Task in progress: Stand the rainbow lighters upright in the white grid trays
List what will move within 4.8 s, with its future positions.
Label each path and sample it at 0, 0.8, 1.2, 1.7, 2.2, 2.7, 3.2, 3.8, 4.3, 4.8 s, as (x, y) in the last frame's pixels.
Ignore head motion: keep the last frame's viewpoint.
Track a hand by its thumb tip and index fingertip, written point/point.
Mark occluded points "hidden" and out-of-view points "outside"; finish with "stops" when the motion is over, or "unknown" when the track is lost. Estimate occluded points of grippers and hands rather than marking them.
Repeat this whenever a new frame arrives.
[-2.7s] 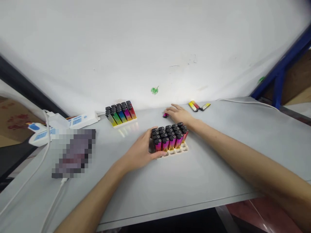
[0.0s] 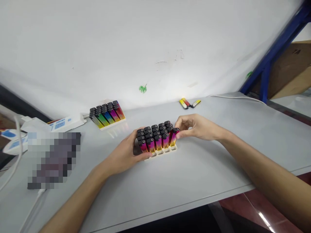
white grid tray of lighters: (157, 140) (156, 140) (157, 140) (156, 134) stops
magenta and gold lighter: (174, 137) (169, 130) stops
white and yellow lighter: (196, 104) (196, 108) (195, 114) (185, 114) (182, 121) (189, 115) (192, 113) (184, 119) (147, 142) (144, 142)
left hand: (152, 153)/(147, 129) (152, 154)/(147, 129) (151, 163)/(147, 133) (151, 152)/(143, 132) (150, 150)/(143, 129) (151, 151)/(143, 131) (151, 152)/(142, 130) (150, 153)/(143, 131) (151, 154)/(145, 132) (150, 149)/(144, 137)
right hand: (176, 137)/(178, 132) (196, 111)/(194, 105) (199, 116)/(191, 113) (185, 109)/(182, 118) (180, 109)/(177, 123) (186, 105)/(193, 120) (189, 104)/(195, 118) (180, 112)/(181, 120) (150, 144)/(150, 139) (146, 140)/(146, 138)

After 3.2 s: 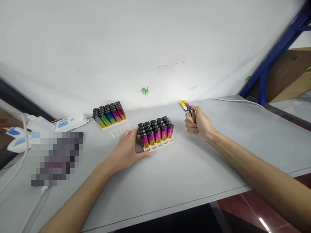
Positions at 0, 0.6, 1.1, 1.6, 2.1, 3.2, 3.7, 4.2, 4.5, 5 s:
white and yellow lighter: (192, 115) (185, 120) (149, 142) (146, 142) stops
red and gold lighter: (187, 104) (187, 104) (187, 104) (187, 104) (187, 104) (187, 104) (187, 105) (195, 109) (202, 109) (175, 119)
left hand: (152, 153)/(144, 131) (151, 153)/(145, 132) (152, 154)/(146, 133) (152, 149)/(145, 137) (152, 149)/(145, 137) (151, 150)/(145, 136) (151, 149)/(145, 132) stops
right hand: (190, 106)/(195, 120) (181, 114)/(182, 121) (151, 144)/(152, 139) (148, 140)/(147, 138) (149, 139)/(148, 137) (148, 139)/(149, 138) (192, 107)/(187, 101) (198, 114)/(203, 115) (199, 102)/(201, 103) (175, 119)/(171, 122)

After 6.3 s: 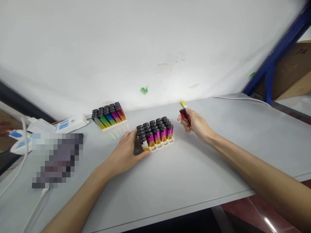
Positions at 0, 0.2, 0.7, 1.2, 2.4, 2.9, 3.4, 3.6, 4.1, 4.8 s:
red and gold lighter: (185, 117) (182, 113) (156, 145) (149, 143) (147, 147) stops
white and yellow lighter: (184, 104) (184, 104) (184, 104) (184, 104) (192, 108) (183, 117) (186, 118) stops
left hand: (149, 151)/(143, 133) (150, 151)/(145, 132) (152, 153)/(147, 131) (158, 148)/(145, 124) (153, 150)/(147, 132) (151, 155)/(148, 133) (153, 157)/(147, 131) (152, 154)/(142, 126) (152, 150)/(139, 123) (152, 150)/(140, 123)
right hand: (184, 107)/(180, 121) (180, 113)/(180, 119) (159, 149)/(160, 142) (151, 146)/(161, 149) (193, 105)/(197, 105) (183, 109)/(179, 116) (185, 104)/(185, 123) (182, 109)/(191, 126) (184, 108)/(191, 126) (184, 107)/(179, 122)

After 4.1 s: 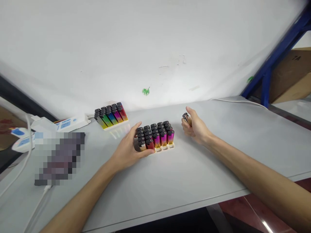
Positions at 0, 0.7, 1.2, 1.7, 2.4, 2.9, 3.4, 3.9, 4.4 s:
white grid tray of lighters: (155, 137) (155, 137) (155, 138) (156, 137) (155, 137) (124, 126) (119, 122) (116, 120) (115, 122)
white and yellow lighter: (187, 119) (186, 119) (168, 139) (158, 146) (121, 130) stops
left hand: (153, 149)/(141, 123) (154, 149)/(142, 123) (154, 150)/(142, 123) (158, 151)/(142, 121) (156, 148)/(146, 127) (129, 131)/(112, 120) (123, 129)/(95, 114) (119, 126)/(93, 114) (151, 145)/(151, 134)
right hand: (184, 109)/(192, 126) (185, 108)/(180, 122) (170, 137)/(173, 130) (158, 150)/(161, 140) (168, 132)/(165, 127) (175, 122)/(174, 127) (175, 123)/(174, 127) (175, 124)/(174, 129) (176, 127)/(176, 122)

